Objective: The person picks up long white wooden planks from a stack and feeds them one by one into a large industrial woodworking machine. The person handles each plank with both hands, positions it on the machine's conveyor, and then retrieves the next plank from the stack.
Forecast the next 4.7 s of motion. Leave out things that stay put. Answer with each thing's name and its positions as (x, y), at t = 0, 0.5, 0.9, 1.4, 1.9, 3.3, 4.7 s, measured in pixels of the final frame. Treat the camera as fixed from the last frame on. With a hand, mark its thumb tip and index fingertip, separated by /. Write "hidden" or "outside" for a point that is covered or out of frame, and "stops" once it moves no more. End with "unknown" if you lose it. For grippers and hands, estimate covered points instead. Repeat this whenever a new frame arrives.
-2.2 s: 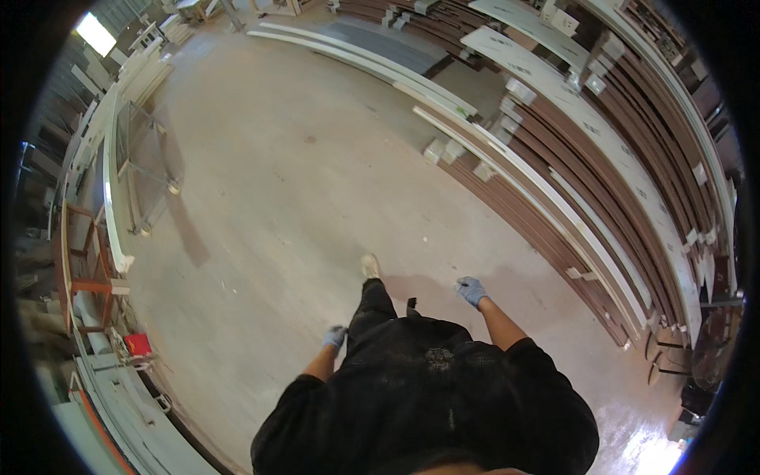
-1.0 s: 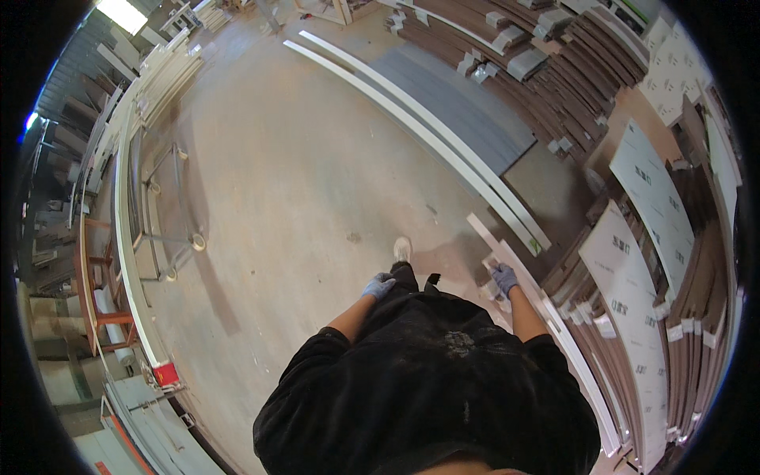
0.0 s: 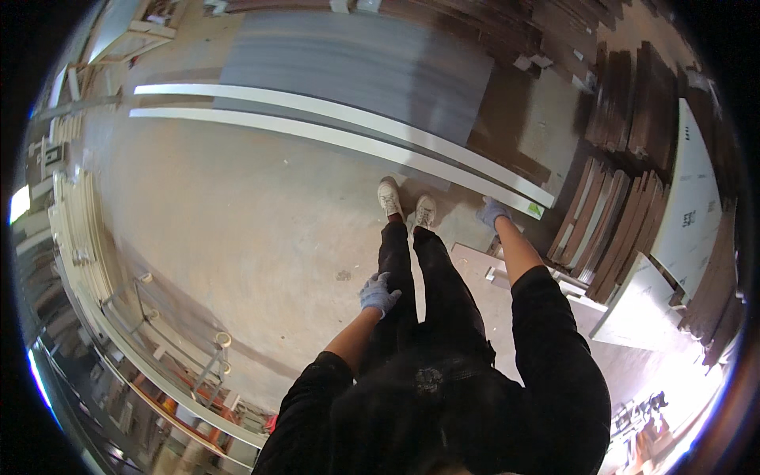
pair of long white planks: (344, 126) (364, 128) (363, 139) (339, 144) (324, 166) (360, 363) (490, 405)
left hand: (399, 293)/(386, 273) (378, 266)/(369, 247) (378, 259)/(369, 242) (381, 258)/(372, 242) (358, 188)/(353, 196) (273, 280)/(286, 273) outside
right hand: (473, 214)/(484, 197) (464, 169)/(484, 154) (466, 170)/(477, 172) (455, 197)/(466, 180) (452, 230)/(464, 219) (328, 448)/(343, 438) (395, 437)/(400, 436)

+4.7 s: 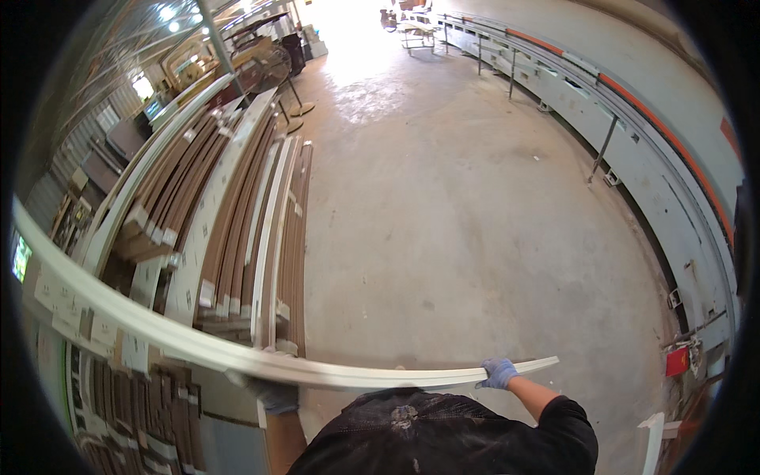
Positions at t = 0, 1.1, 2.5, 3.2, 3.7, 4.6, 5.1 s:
pair of long white planks: (285, 368) (392, 97) (408, 56) (411, 50) (405, 42) (400, 35) (405, 29)
left hand: (228, 377)/(258, 353) (427, 106)/(431, 116) (426, 59)/(426, 64) (422, 50)/(422, 54) (412, 43)/(413, 46) (405, 36)/(406, 38) (382, 50)/(383, 50)
right hand: (474, 388)/(481, 373) (450, 132)/(450, 141) (439, 70)/(443, 75) (432, 56)/(432, 57) (420, 46)/(421, 49) (412, 39)/(413, 42) (411, 31)/(412, 33)

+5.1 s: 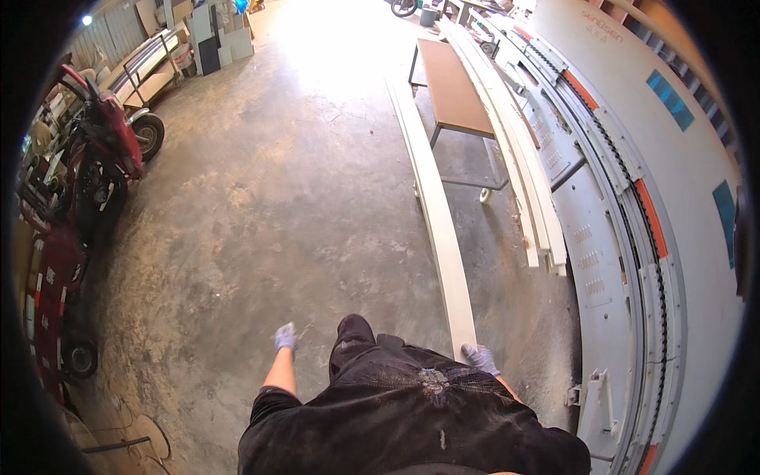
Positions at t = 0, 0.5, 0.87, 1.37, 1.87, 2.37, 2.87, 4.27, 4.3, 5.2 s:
pair of long white planks: (441, 226) (426, 94) (438, 74) (449, 63) (444, 51) (439, 36) (452, 24) stops
long white plank with printed text: (505, 142) (505, 142) (505, 142) (505, 142) (505, 142) (505, 142) (456, 47) (432, 4) (432, 3) (458, 6)
left hand: (290, 323)/(294, 330) (308, 223)/(300, 225) (339, 109)/(334, 113) (299, 140)/(304, 147) (357, 61)/(355, 64) (358, 60)/(358, 64) (354, 38)/(350, 40) outside/(431, 2) outside outside/(463, 2)
right hand: (462, 345)/(459, 348) (447, 203)/(447, 213) (455, 145)/(454, 155) (466, 102)/(477, 106) (446, 83)/(458, 84) (439, 52)/(446, 53) (446, 42)/(456, 42) (430, 7)/(439, 10) (431, 8)/(440, 11) (453, 14)/(455, 20)

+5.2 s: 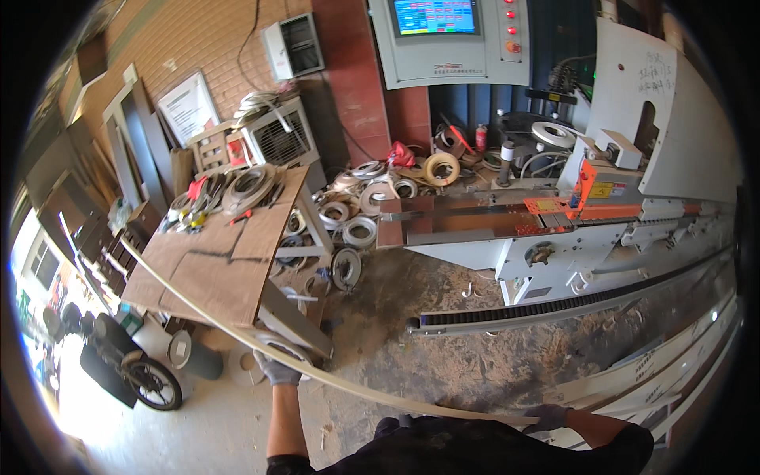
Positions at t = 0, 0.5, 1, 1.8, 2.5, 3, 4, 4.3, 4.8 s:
long white plank with printed text: (362, 392) (371, 343) (339, 293) (366, 255) (379, 257) (405, 249) (413, 212) stops
long white plank: (646, 401) (646, 401) (646, 401) (646, 401) (646, 401) (646, 401) (646, 401) (638, 421) (649, 411)
left hand: (251, 350)/(271, 334) (237, 297)/(258, 284) (239, 259)/(226, 248) (306, 249)/(308, 227) (321, 247)/(322, 224) (367, 242)/(363, 218) (394, 375)/(399, 366) (375, 386)/(379, 378) (408, 388)/(409, 380)
right hand: (521, 434)/(524, 422) (450, 346)/(458, 323) (333, 282)/(333, 268) (400, 231)/(426, 224) (417, 230)/(446, 220) (445, 231)/(470, 225) (515, 443)/(519, 454) (546, 457)/(542, 473) (554, 460)/(545, 464)

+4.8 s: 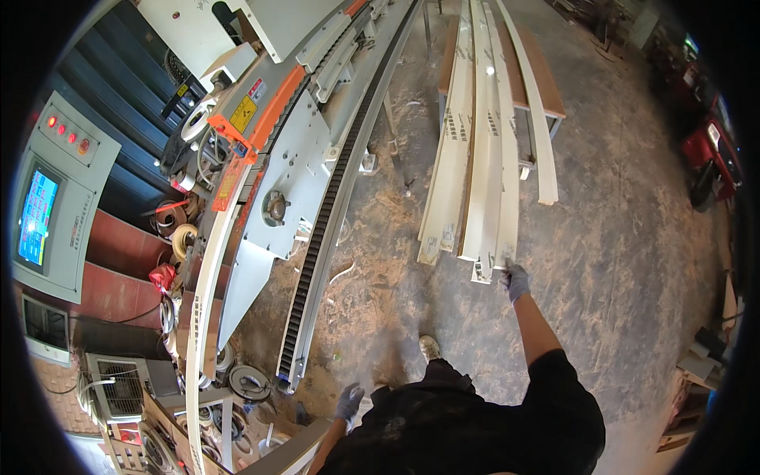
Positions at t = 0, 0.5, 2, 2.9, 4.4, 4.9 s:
long white plank: (508, 142) (435, 223) outside outside (256, 453) (235, 462)
black roller support rail: (338, 178) (338, 178) (338, 178) (338, 178) (338, 178) (355, 172)
left hand: (364, 390)/(358, 384) (374, 358)/(384, 345) outside outside outside (257, 474)/(243, 474)
right hand: (506, 258)/(506, 268) (385, 383)/(382, 375) (406, 340)/(387, 347) (355, 409)/(341, 411) (305, 377)/(284, 358) (335, 384)/(322, 370)

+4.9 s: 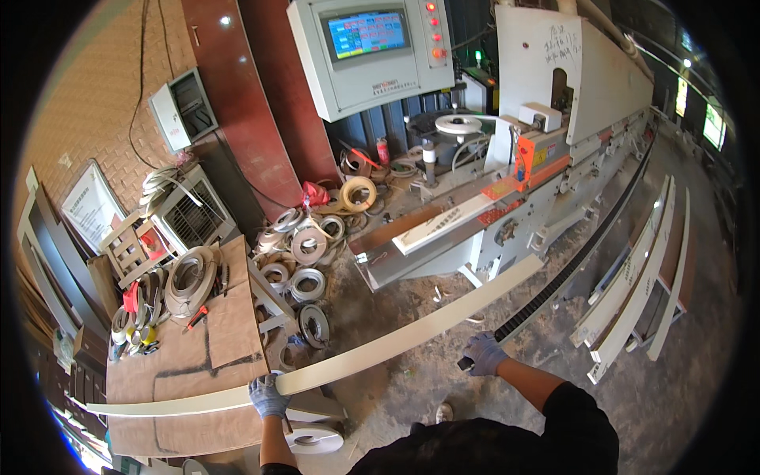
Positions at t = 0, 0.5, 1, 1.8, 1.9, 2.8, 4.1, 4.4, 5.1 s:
long white plank: (350, 361) (356, 366) (336, 351) (350, 290) (332, 299) (327, 289) (353, 277) (364, 271) (377, 263)
black roller support rail: (588, 249) (595, 274) (583, 275) (575, 274) (565, 279) (561, 249) stops
left hand: (289, 389)/(276, 376) (286, 389)/(275, 378) (277, 376)/(263, 364) (281, 343)/(267, 322) (282, 342)/(269, 317) (306, 312)/(294, 294) (309, 316)/(295, 295) (311, 315)/(295, 294) (313, 312)/(300, 289)
right hand: (472, 373)/(470, 357) (497, 408)/(493, 397) (476, 406)/(477, 397) (475, 382)/(481, 378) (476, 381)/(481, 377) (394, 254)/(416, 241) (401, 247)/(422, 235) stops

